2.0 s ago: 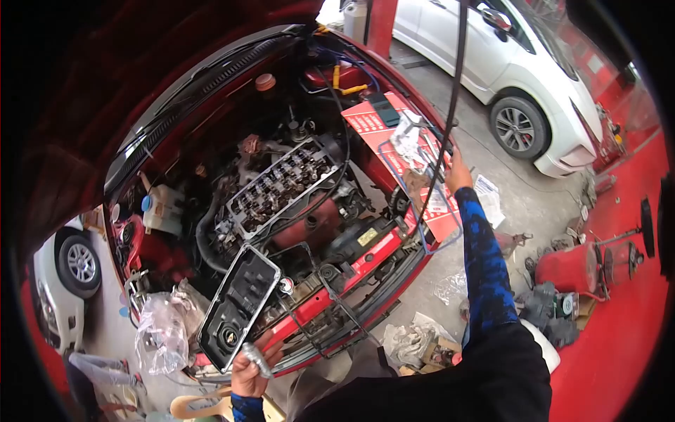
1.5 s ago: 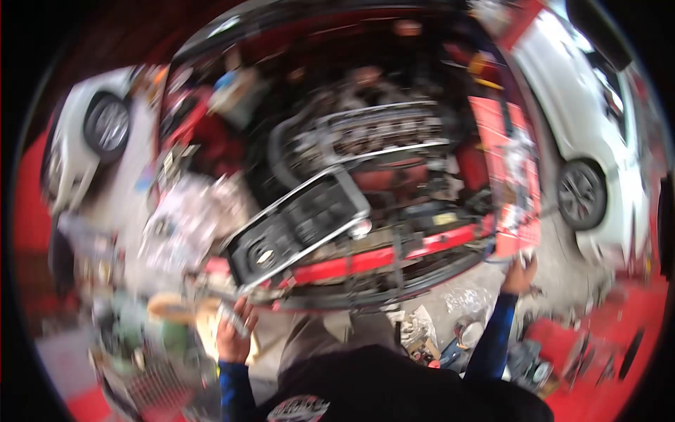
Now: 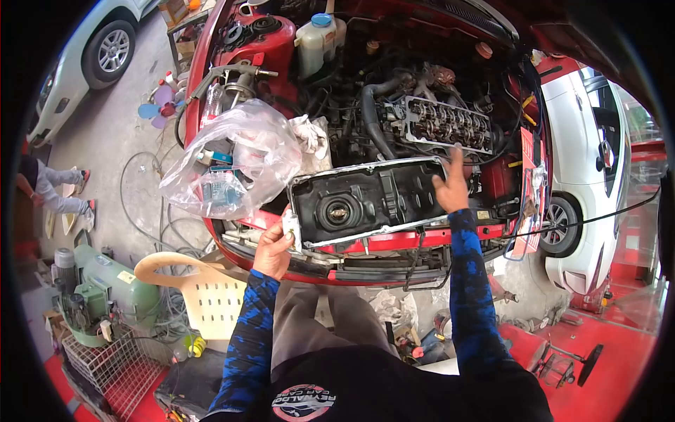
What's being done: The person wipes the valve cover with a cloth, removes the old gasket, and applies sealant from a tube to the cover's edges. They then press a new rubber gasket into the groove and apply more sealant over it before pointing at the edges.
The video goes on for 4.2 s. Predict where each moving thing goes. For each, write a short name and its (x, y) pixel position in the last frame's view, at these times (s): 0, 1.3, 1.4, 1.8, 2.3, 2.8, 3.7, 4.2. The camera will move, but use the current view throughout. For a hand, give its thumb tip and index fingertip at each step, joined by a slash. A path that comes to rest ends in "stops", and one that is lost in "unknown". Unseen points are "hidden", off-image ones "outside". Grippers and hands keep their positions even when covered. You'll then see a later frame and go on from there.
silver-white sealant tube: (291, 229) (299, 280) (301, 281) (309, 284) (296, 267) (296, 251) stops
left hand: (291, 236)/(296, 220) (304, 284)/(305, 277) (307, 285)/(305, 278) (311, 291)/(302, 284) (300, 274)/(298, 264) (299, 258)/(299, 250) stops
right hand: (436, 176)/(460, 145) (328, 306)/(319, 269) (326, 308)/(315, 270) (329, 317)/(315, 278) (356, 220)/(337, 196) (333, 196)/(321, 172) (335, 196)/(321, 174) (324, 191)/(314, 176)

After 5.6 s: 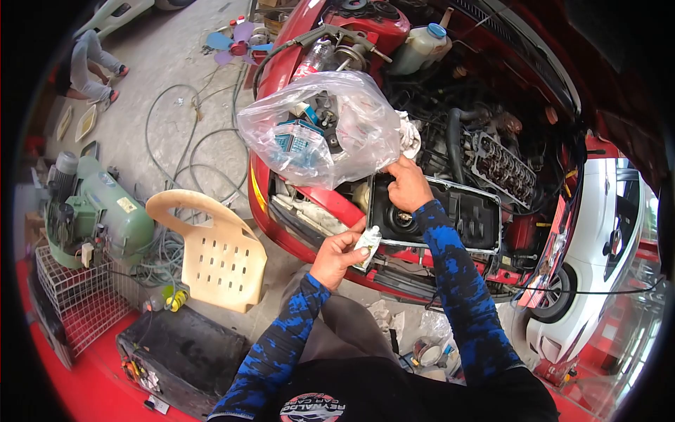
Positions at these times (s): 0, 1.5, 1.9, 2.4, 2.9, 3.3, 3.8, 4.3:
silver-white sealant tube: (368, 245) (367, 244) (345, 222) (347, 222) (372, 240) stops
left hand: (369, 252)/(372, 244) (367, 253)/(371, 245) (350, 230)/(350, 223) (347, 231)/(341, 220) (372, 247)/(373, 238) stops
right hand: (398, 182)/(387, 170) (396, 192)/(383, 179) (382, 254)/(376, 218) (358, 268)/(352, 232) (399, 196)/(387, 169) (402, 204)/(386, 178) (397, 190)/(384, 173) (392, 189)/(377, 174)

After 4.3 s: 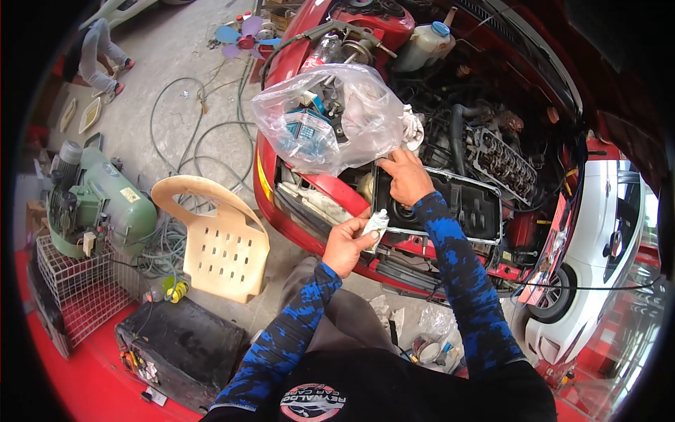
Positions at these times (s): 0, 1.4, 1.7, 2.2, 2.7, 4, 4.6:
silver-white sealant tube: (376, 226) (375, 229) (374, 229) (372, 230) (354, 239) (336, 247) (352, 242)
left hand: (376, 233)/(379, 227) (376, 237)/(380, 228) (375, 235)/(377, 228) (372, 237)/(374, 230) (355, 247)/(356, 238) (336, 254)/(338, 241) (351, 249)/(355, 242)
right hand: (396, 178)/(382, 163) (427, 177)/(410, 165) (456, 184)/(442, 173) (492, 196)/(482, 185) (480, 193)/(484, 166) (496, 195)/(505, 182) (507, 200)/(514, 179)

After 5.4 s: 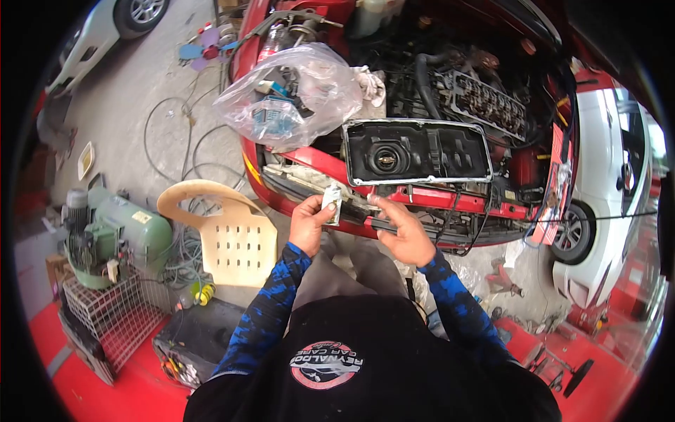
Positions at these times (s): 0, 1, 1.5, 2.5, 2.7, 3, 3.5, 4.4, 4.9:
black valve cover: (418, 152) (442, 170) (416, 174) (401, 167) stops
silver-white sealant tube: (332, 203) (372, 174) (418, 87) (416, 111) (411, 105) (402, 107) (378, 147) (378, 148) (361, 148)
left hand: (334, 207)/(335, 200) (372, 179)/(371, 168) (418, 85)/(420, 87) (415, 122)/(416, 115) (408, 117)/(407, 107) (398, 120)/(394, 108) (378, 156)/(375, 147) (378, 155)/(377, 149) (362, 156)/(361, 149)
right hand: (383, 235)/(374, 199) (504, 165)/(507, 149) (449, 239)/(446, 231) (433, 163)/(442, 135) (418, 140)/(426, 107) (410, 141)/(418, 108) (433, 190)/(434, 163) (430, 120)/(447, 111) (424, 122)/(435, 108)

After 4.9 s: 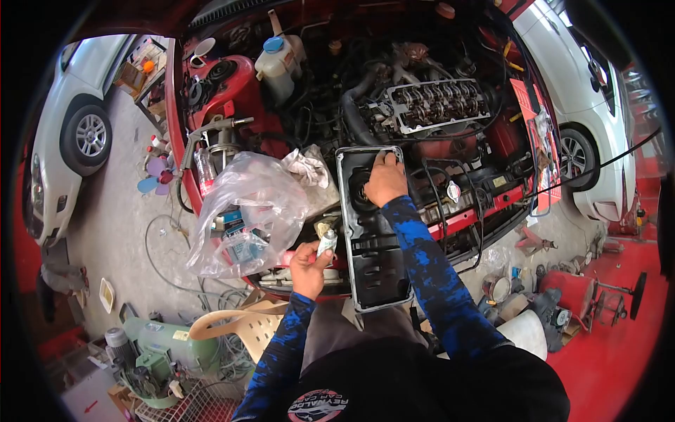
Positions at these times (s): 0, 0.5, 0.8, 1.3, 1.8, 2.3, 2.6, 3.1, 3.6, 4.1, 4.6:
silver-white sealant tube: (327, 245) (316, 251) (319, 253) (317, 260) (317, 263) (333, 224) (340, 219) (335, 233) (333, 239) (332, 246) (332, 247)
left hand: (330, 252)/(327, 245) (319, 259)/(316, 251) (323, 260)/(320, 253) (321, 266)/(317, 259) (321, 269)/(318, 261) (336, 231)/(334, 227) (337, 226)/(333, 219) (339, 239)/(338, 235) (336, 245)/(335, 242) (336, 252)/(335, 247) (336, 254)/(334, 249)
right hand: (376, 180)/(382, 156) (402, 164)/(394, 147) (394, 163)/(384, 147) (383, 162)/(374, 147) (355, 162)/(340, 149) (361, 259)/(352, 220) (357, 252)/(350, 214) (381, 186)/(388, 151) (371, 184)/(381, 147) (363, 171)/(361, 147) (398, 166)/(389, 146)

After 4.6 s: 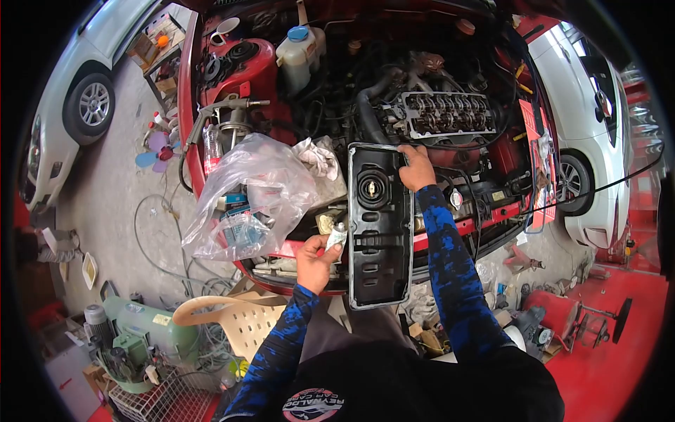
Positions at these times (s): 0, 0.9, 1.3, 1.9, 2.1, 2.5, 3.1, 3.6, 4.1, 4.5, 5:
silver-white sealant tube: (335, 239) (334, 236) (352, 203) (350, 199) (339, 223) (328, 230) (328, 233) (320, 239) (322, 240) (328, 241) (329, 246)
left hand: (339, 247)/(338, 241) (338, 242)/(336, 238) (354, 211)/(350, 206) (348, 209)/(344, 202) (340, 230)/(335, 224) (331, 238)/(324, 233) (329, 242)/(323, 237) (321, 247)/(317, 241) (324, 248)/(320, 243) (329, 250)/(325, 244) (329, 255)/(325, 249)
right hand: (407, 168)/(401, 147) (366, 163)/(353, 150) (374, 233)/(370, 198) (381, 236)/(372, 190) (379, 182)/(384, 149) (364, 175)/(384, 147) (388, 172)/(381, 151) (392, 170)/(387, 150) (370, 161)/(366, 146) (366, 158)/(355, 150) (376, 161)/(370, 147)

